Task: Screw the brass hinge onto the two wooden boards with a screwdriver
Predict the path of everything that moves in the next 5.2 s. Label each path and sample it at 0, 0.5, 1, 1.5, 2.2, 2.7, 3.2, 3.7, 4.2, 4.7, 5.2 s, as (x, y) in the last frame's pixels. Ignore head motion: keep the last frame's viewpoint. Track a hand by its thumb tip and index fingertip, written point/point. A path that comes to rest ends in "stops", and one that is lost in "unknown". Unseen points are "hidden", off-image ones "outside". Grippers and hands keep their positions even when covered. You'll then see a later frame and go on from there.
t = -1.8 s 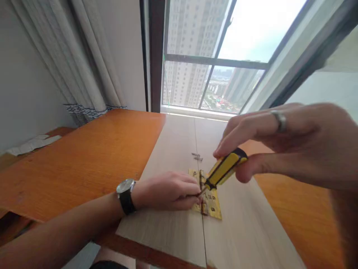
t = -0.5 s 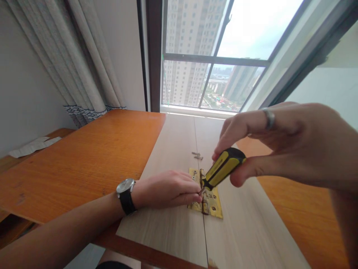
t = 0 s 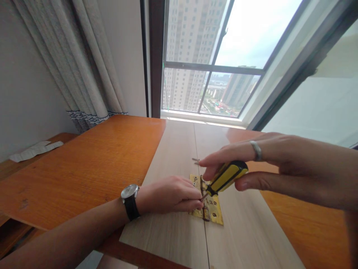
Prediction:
yellow and black screwdriver: (222, 181) (218, 176) (215, 175) (223, 179) (209, 180) (222, 186) (244, 148) (239, 153) (236, 158) (235, 160) (252, 155)
small silver screw: hidden hidden hidden hidden (199, 202) (194, 208) stops
small silver screw: hidden hidden hidden hidden hidden hidden hidden hidden hidden (196, 157) (211, 172)
left hand: (205, 209)/(192, 213) (203, 206)/(192, 213) (203, 207)/(194, 214) (204, 207)/(194, 210) (200, 205)/(196, 213) (191, 190)/(201, 199) (189, 177)/(194, 175) (190, 160)/(195, 160) (203, 165)/(205, 169) (203, 161)/(204, 163) (217, 171)/(215, 170)
right hand: (226, 182)/(199, 173) (222, 172)/(208, 166) (214, 169)/(220, 170) (231, 169)/(216, 175) (200, 168)/(220, 165) (229, 177)/(228, 166) (266, 130)/(270, 125) (253, 137)/(252, 141) (251, 138)/(248, 143) (250, 138)/(246, 143) (269, 135)/(263, 141)

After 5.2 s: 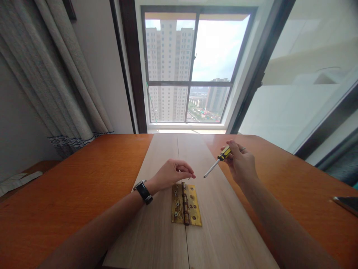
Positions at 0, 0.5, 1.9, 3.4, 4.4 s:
yellow and black screwdriver: (220, 158) (220, 160) (215, 165) (218, 163) (219, 163)
small silver screw: (190, 178) (192, 184) stops
left hand: (194, 176)/(193, 176) (197, 182)/(196, 183) (194, 180)/(193, 180) stops
right hand: (227, 139)/(227, 144) (225, 141)/(225, 145) (219, 146)/(223, 150) (226, 143)/(229, 148) (226, 143)/(230, 148)

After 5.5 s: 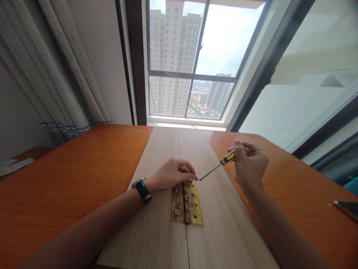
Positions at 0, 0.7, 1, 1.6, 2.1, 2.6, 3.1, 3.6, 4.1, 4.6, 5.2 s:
yellow and black screwdriver: (223, 161) (225, 160) (225, 160) (224, 162) (223, 162) (223, 162) (224, 161) (222, 161) (218, 160) (204, 155) (204, 159)
left hand: (198, 179)/(194, 178) (200, 180)/(196, 180) (201, 183)/(196, 182) (199, 184)/(198, 184) (199, 184)/(198, 184) (199, 184)/(198, 184) (198, 184)/(197, 184) (197, 184)/(196, 183) (198, 185)/(196, 183) (197, 186)/(195, 184) (201, 185)/(203, 185)
right hand: (234, 140)/(236, 145) (237, 140)/(238, 145) (238, 139)/(239, 145) (235, 140)/(236, 145) (232, 140)/(234, 146) (233, 139)/(235, 145) (240, 137)/(240, 144) (239, 138)/(240, 143) (225, 143)/(224, 141) (212, 144)/(201, 131) (202, 152)/(209, 139)

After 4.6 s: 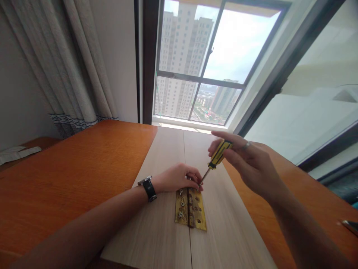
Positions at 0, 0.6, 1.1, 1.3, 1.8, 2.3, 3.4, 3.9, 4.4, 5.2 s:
yellow and black screwdriver: (215, 160) (215, 164) (215, 166) (218, 168) (216, 163) (219, 164) (216, 160) (218, 162) (221, 165) (218, 166)
left hand: (202, 190)/(200, 188) (206, 190)/(208, 190) (206, 186)/(208, 194) (206, 187)/(209, 195) (205, 184)/(206, 194) (204, 183)/(207, 195) (205, 184)/(208, 195) (204, 184)/(206, 195) (206, 187)/(207, 195) (205, 185)/(209, 194)
right hand: (223, 150)/(213, 135) (214, 157)/(221, 144) (221, 159)/(220, 143) (213, 162)/(219, 152) (228, 152)/(223, 140) (230, 152)/(225, 144) (225, 151)/(230, 135) (230, 152)/(222, 139) (219, 156)/(226, 147) (221, 158)/(220, 148)

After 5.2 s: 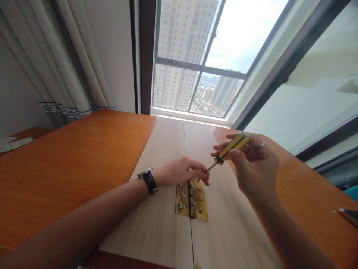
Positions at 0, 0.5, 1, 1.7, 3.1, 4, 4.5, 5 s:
right hand: (228, 147)/(226, 137) (223, 150)/(234, 145) (229, 146)/(220, 137) (242, 144)/(221, 129) (238, 148)/(223, 135) (228, 144)/(219, 138) (221, 150)/(217, 141) (226, 153)/(226, 146)

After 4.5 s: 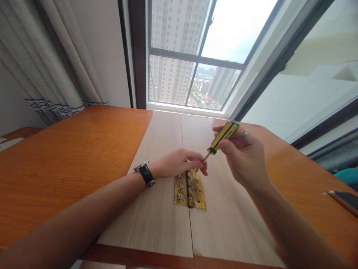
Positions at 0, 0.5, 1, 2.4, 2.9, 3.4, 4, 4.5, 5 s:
yellow and black screwdriver: (216, 144) (219, 146) (217, 147) (218, 147) (219, 146) (219, 149) (233, 147) (227, 143) (224, 142)
left hand: (205, 165)/(207, 173) (205, 167)/(208, 175) (205, 166)/(205, 176) (205, 167)/(209, 175) (205, 163)/(206, 174) (191, 141)/(196, 148) (187, 156)/(189, 159) (185, 151)/(189, 154) (191, 154)/(192, 158)
right hand: (218, 139)/(215, 130) (223, 141)/(223, 135) (236, 131)/(212, 128) (228, 140)/(218, 138) (244, 130)/(221, 122) (230, 139)/(228, 132) (259, 130)/(249, 124) (250, 121)/(238, 122) (244, 121)/(234, 125)

